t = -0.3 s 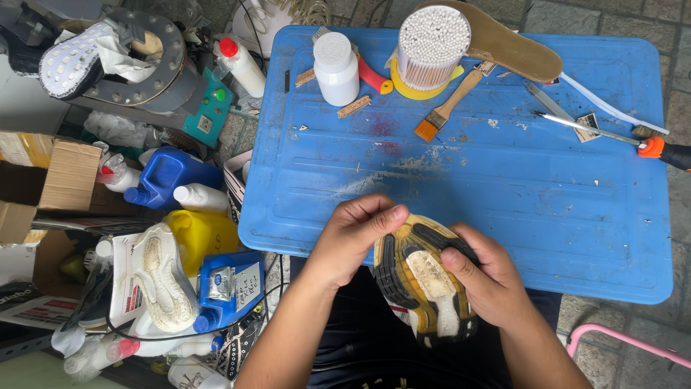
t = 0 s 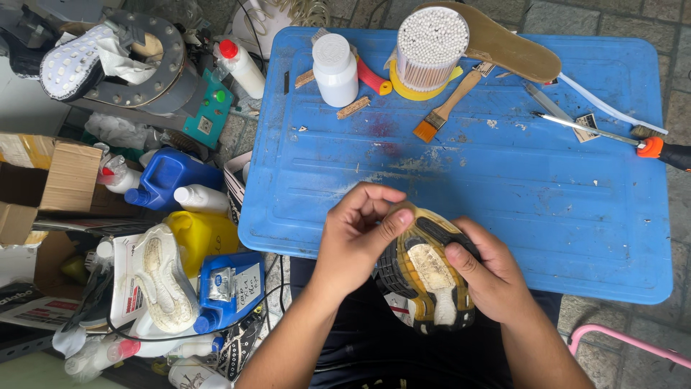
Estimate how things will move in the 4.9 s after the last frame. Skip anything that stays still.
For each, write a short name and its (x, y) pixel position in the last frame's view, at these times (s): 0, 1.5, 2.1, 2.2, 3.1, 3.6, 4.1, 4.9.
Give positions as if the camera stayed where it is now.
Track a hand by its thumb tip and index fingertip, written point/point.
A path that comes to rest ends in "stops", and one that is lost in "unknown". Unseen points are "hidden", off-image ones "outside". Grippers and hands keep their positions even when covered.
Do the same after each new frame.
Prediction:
white shoe sole with black and yellow tread: (428, 270) (454, 283) (455, 280) (453, 262) (456, 238) (456, 237) (446, 232) (413, 247)
left hand: (407, 216)/(401, 194) (426, 221)/(421, 184) (422, 212)/(416, 174) (421, 226)/(421, 185) (429, 225)/(440, 184) (433, 232)/(439, 193) (424, 226)/(405, 188) (411, 208)/(429, 208)
right hand: (450, 248)/(435, 240) (500, 232)/(439, 229) (473, 242)/(455, 219) (480, 227)/(458, 205) (462, 234)/(433, 227) (460, 238)/(432, 232) (458, 234)/(443, 209) (451, 247)/(477, 197)

